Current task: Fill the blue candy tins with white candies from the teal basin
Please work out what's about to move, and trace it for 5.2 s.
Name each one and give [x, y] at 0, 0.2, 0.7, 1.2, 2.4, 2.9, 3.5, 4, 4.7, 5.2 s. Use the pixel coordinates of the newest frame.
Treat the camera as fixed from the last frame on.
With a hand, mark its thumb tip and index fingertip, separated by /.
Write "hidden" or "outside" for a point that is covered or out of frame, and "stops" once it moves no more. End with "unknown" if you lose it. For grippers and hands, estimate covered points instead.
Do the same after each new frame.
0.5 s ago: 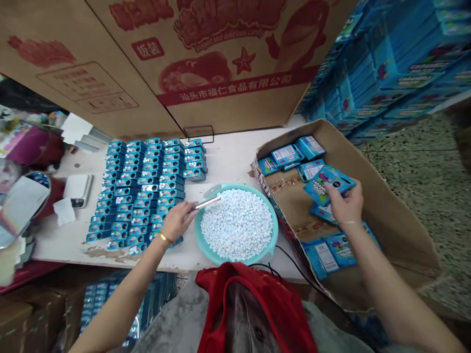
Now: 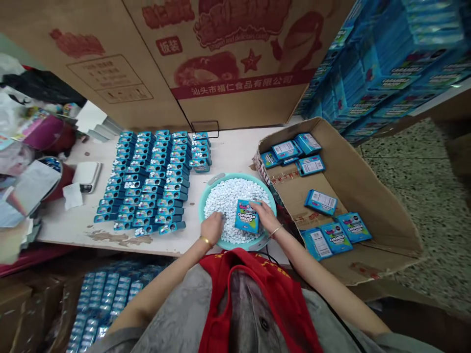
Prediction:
metal scoop: [219, 196] [222, 200] [232, 211] [240, 211] [234, 211] [245, 212] [240, 211] [236, 210] [247, 208] [241, 209]
blue candy tin: [268, 205] [247, 219] [268, 211] [248, 212] [267, 208] [250, 212] [270, 206] [269, 208] [253, 212] [273, 205]
left hand: [222, 221]/[221, 220] [228, 218]/[227, 215] [224, 217]/[226, 211] [236, 216]/[234, 214] [224, 218]/[224, 212] [234, 216]/[233, 216] [226, 216]/[226, 214] [226, 215]/[226, 210] [232, 209]/[230, 210] [233, 211]/[234, 208]

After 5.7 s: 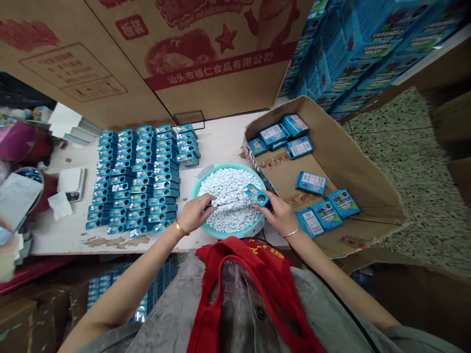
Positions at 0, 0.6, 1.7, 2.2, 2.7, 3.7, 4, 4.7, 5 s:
metal scoop: [227, 201] [237, 203] [186, 162] [199, 217] [208, 214] [236, 204] [219, 195] [230, 203] [231, 201]
blue candy tin: [257, 195] [243, 203] [185, 165] stops
blue candy tin: [299, 147] [299, 147] [289, 146] [294, 181] [277, 188] [243, 204] [248, 200] [262, 194] [250, 198]
left hand: [216, 208]/[217, 202] [224, 206]/[222, 209] [182, 171]/[181, 163] [191, 222]/[195, 218] [223, 212]/[226, 204] [227, 206]/[228, 210] [204, 203]/[209, 203] [218, 211]/[220, 204] [216, 209]/[220, 203]
right hand: [256, 207]/[260, 191] [245, 215]/[244, 198] [283, 147]/[288, 147] [298, 176]/[292, 175] unknown

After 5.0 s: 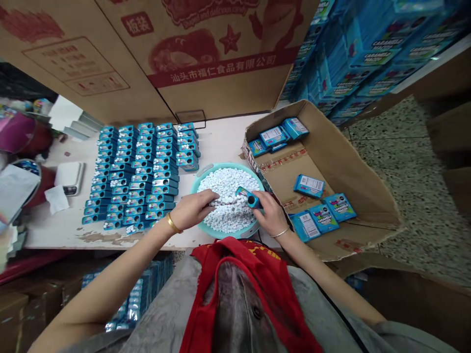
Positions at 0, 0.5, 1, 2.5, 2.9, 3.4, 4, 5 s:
metal scoop: [230, 200] [239, 201] hidden [206, 208] [215, 206] [229, 203] [234, 200] [188, 165]
blue candy tin: [248, 198] [243, 201] [252, 198] [246, 203] [258, 195] [247, 198] [239, 202] [185, 168]
blue candy tin: [309, 186] [309, 186] [309, 186] [309, 186] [309, 186] [309, 186] [309, 186] [301, 175]
left hand: [214, 207]/[218, 202] [223, 204]/[224, 205] [213, 211]/[218, 208] [196, 210]/[200, 209] [220, 210]/[224, 203] [213, 210]/[218, 204] [223, 207]/[226, 197] [185, 171]/[181, 164]
right hand: [256, 207]/[250, 192] [252, 209]/[244, 195] [254, 206]/[252, 193] [249, 209]/[249, 198] [255, 203]/[260, 192] [256, 206]/[249, 193] [248, 210]/[242, 198] [292, 180]/[301, 169]

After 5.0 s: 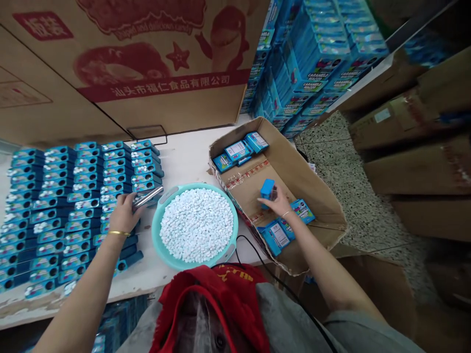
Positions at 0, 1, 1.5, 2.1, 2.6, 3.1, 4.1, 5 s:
metal scoop: [149, 196] [193, 244] [199, 234] [201, 250] [173, 233] [197, 233] [182, 231] [197, 245]
blue candy tin: [268, 193] [258, 247] [241, 240] [216, 240] [222, 223] [221, 225] [220, 233] [230, 229]
left hand: [145, 204]/[140, 196] [193, 247]/[192, 241] [191, 245]/[190, 237] [186, 258]/[189, 252] [165, 241]/[168, 239] [190, 241]/[190, 233] [167, 245]/[168, 241] [184, 254]/[186, 244]
right hand: [261, 199]/[268, 186] [288, 241]/[250, 229] [240, 249]/[240, 232] [228, 246]/[220, 234] [222, 233]/[227, 218] [222, 234]/[227, 221] [226, 239]/[225, 228] [234, 236]/[235, 225]

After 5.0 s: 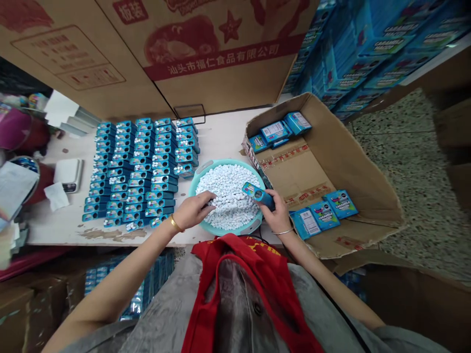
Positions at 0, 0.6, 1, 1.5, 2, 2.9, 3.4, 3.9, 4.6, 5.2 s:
metal scoop: [227, 203] [235, 196] [232, 197] [228, 198] [236, 200] [170, 169] [185, 173] [186, 172] [225, 193] [231, 199]
blue candy tin: [258, 195] [246, 198] [259, 193] [260, 195] [244, 200] [180, 176] [184, 180] [182, 178] [182, 174] [182, 174]
blue candy tin: [341, 204] [341, 204] [341, 204] [341, 204] [341, 204] [342, 204] [339, 206] [342, 187] [258, 203] [247, 197]
left hand: [215, 207]/[217, 202] [217, 198]/[219, 200] [217, 206]/[221, 202] [216, 207]/[218, 201] [220, 202]/[225, 201] [173, 184]/[168, 178] [179, 184]/[179, 176] [182, 184]/[181, 176] [220, 198]/[224, 194] [220, 204]/[224, 199]
right hand: [260, 203]/[263, 193] [254, 206]/[251, 195] [259, 201]/[264, 192] [261, 202]/[265, 193] [252, 208]/[248, 198] [332, 200]/[345, 195] [327, 199]/[350, 199] [332, 186]/[348, 181] [258, 206]/[265, 196] [252, 205]/[247, 193]

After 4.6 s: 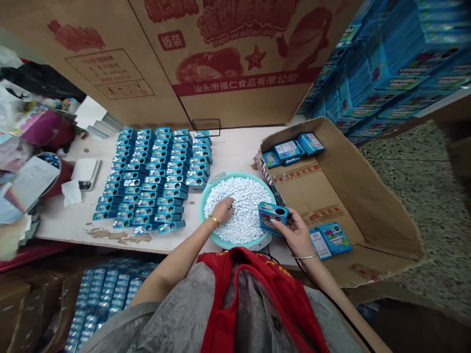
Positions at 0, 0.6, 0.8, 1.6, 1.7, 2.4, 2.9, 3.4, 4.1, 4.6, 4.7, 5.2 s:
metal scoop: [236, 204] [247, 211] [253, 212] [237, 212] [235, 212] [252, 209] [219, 207] [239, 213] [257, 210] [228, 209] [230, 209] [243, 209]
blue candy tin: [273, 218] [264, 212] [262, 213] [277, 205] [277, 206] [259, 208] [266, 205] [273, 207] [261, 210] [277, 205] stops
left hand: [231, 209]/[235, 205] [236, 215]/[239, 211] [239, 213]/[242, 213] [236, 217]/[240, 213] [233, 218]/[236, 212] [235, 209]/[242, 206] [212, 211]/[214, 210] [232, 217]/[236, 212] [245, 213]/[245, 216] [223, 212]/[226, 211] [231, 214]/[234, 211] [229, 216]/[234, 210]
right hand: [273, 221]/[279, 211] [266, 219]/[262, 207] [266, 221]/[261, 208] [275, 214]/[281, 204] [276, 215]/[282, 204] [265, 218]/[260, 206] [271, 215]/[268, 203] [274, 214]/[277, 204] [266, 219]/[260, 207] [277, 214]/[279, 203] stops

